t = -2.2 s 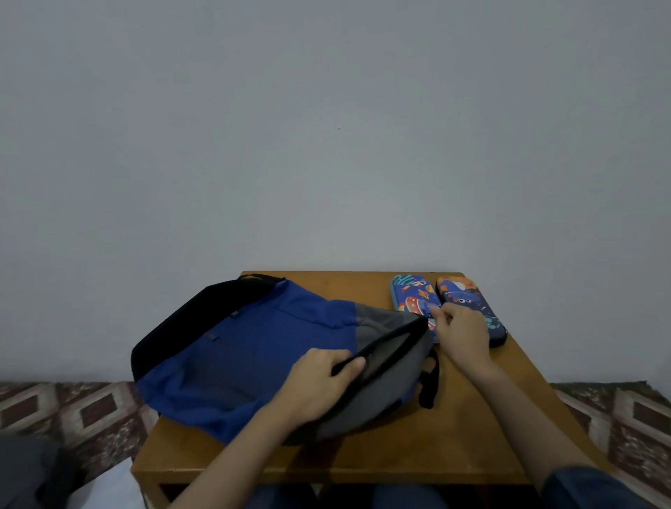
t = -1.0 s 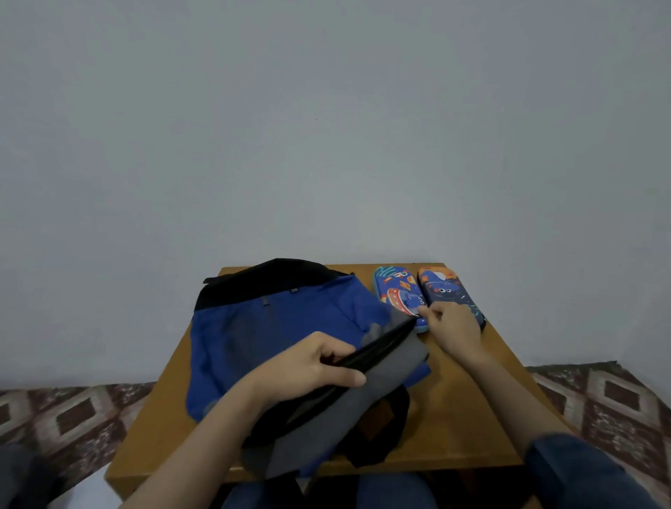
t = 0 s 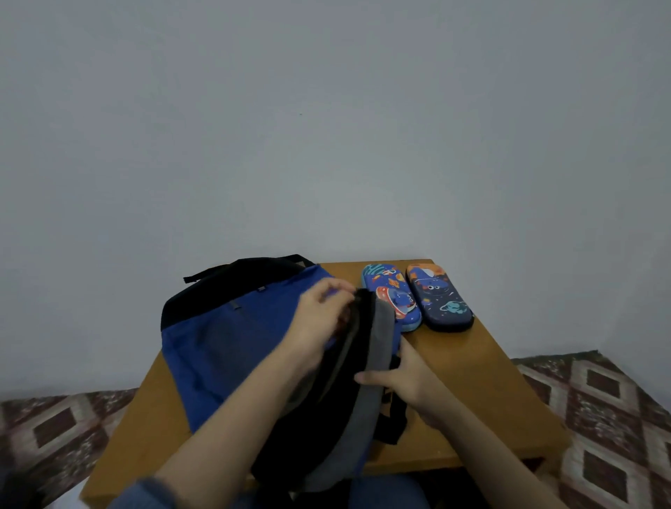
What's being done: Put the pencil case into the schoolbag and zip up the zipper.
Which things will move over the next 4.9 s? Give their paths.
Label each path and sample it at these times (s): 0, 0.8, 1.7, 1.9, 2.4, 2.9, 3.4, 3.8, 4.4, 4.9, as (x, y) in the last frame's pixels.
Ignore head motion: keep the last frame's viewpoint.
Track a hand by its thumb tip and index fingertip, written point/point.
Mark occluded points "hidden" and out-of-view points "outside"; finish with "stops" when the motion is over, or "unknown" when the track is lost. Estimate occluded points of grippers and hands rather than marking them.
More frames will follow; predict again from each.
dark navy space-print pencil case: (439, 297) (439, 297) (437, 292) (435, 289) (440, 287) (362, 366) (321, 394) (330, 396) stops
bright blue spaceship pencil case: (392, 295) (392, 295) (392, 295) (392, 295) (392, 295) (392, 295) (392, 295) (388, 289) (388, 292) (424, 286)
left hand: (351, 296)/(358, 294) (315, 381)/(295, 334) (326, 357)/(308, 353) (317, 352)/(301, 360) (316, 349)/(299, 353) (279, 325)/(284, 314) (307, 335)/(298, 313) (328, 349)/(312, 322) (330, 350)/(314, 328) (316, 336)/(307, 333)
right hand: (355, 375)/(365, 339) (393, 370)/(389, 347) (424, 321)/(446, 301) (418, 318)/(451, 289) (434, 307)/(442, 291) (398, 406)/(371, 348) (326, 447)/(323, 370) (397, 302)/(405, 302) (381, 303)/(397, 304) (447, 283)/(458, 282)

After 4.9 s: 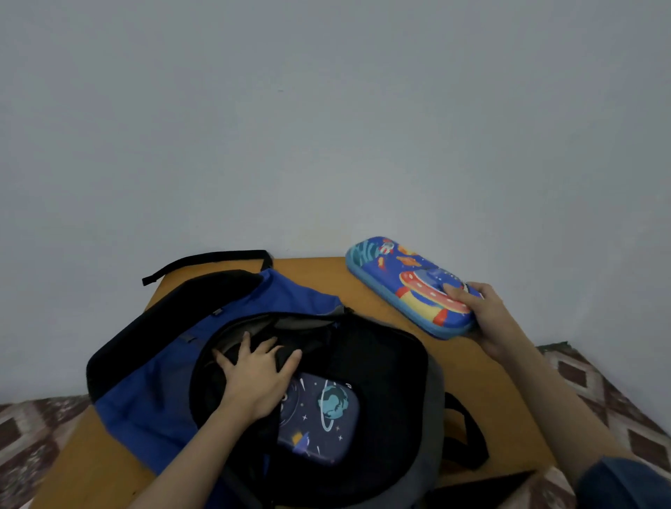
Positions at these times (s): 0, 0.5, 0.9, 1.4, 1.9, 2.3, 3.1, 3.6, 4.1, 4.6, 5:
blue and gray backpack: (262, 378) (260, 384) (256, 387) (269, 412) (277, 393) (261, 345) (257, 345) (257, 334) (246, 335) (230, 358) (221, 366)
bright blue spaceship pencil case: (413, 288) (360, 340) (339, 349) hidden hidden hidden hidden hidden hidden hidden hidden
left hand: (297, 347)/(286, 340) (274, 330)/(275, 317) (248, 324)/(239, 312) (342, 349)/(366, 373) (294, 447)/(300, 365) (295, 377)/(289, 325) (295, 424)/(295, 393) (271, 402)/(281, 381) (219, 375)/(231, 356) (290, 423)/(273, 415) (296, 410)/(288, 393)
right hand: (442, 287)/(452, 286) (378, 314)/(390, 321) (353, 345)/(357, 332) (412, 304)/(408, 316) (320, 463)/(317, 370) (322, 376)/(309, 328) (307, 437)/(328, 445) (300, 402)/(308, 420) (398, 362)/(404, 380) (303, 385)/(314, 409) (344, 353)/(351, 373)

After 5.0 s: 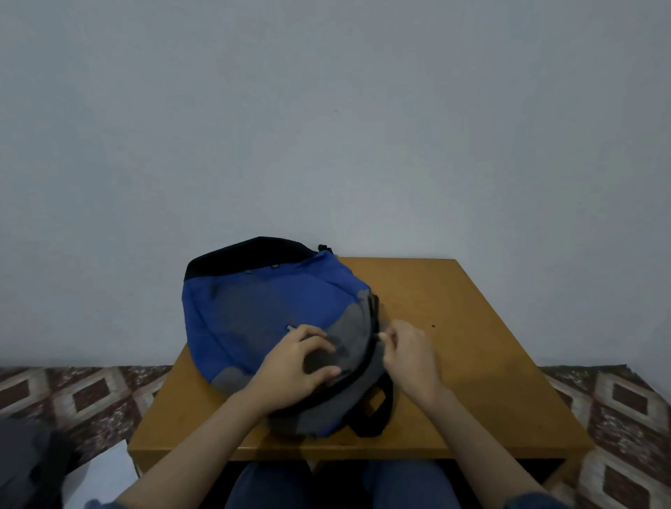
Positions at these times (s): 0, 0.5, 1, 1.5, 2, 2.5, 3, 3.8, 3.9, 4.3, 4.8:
blue and gray backpack: (283, 327) (279, 332) (299, 320) (310, 323) (308, 324) (318, 341) (322, 327) (325, 266) (324, 265) (324, 265) (319, 179)
left hand: (341, 367)/(334, 355) (341, 360)/(322, 373) (407, 303)/(406, 314) (303, 306)/(295, 303) (314, 315)/(290, 308) (302, 294)/(296, 310) (264, 297)/(260, 311) (239, 224)/(255, 243) (255, 243)/(256, 245) (284, 289)/(265, 267) (285, 195)/(272, 183)
right hand: (382, 329)/(387, 345) (394, 312)/(401, 323) (443, 310)/(449, 324) (345, 338)/(335, 329) (356, 335)/(339, 316) (353, 303)/(375, 291) (377, 299)/(371, 304) (399, 213)/(390, 217) (390, 225)/(384, 229) (359, 283)/(365, 261) (350, 190)/(354, 181)

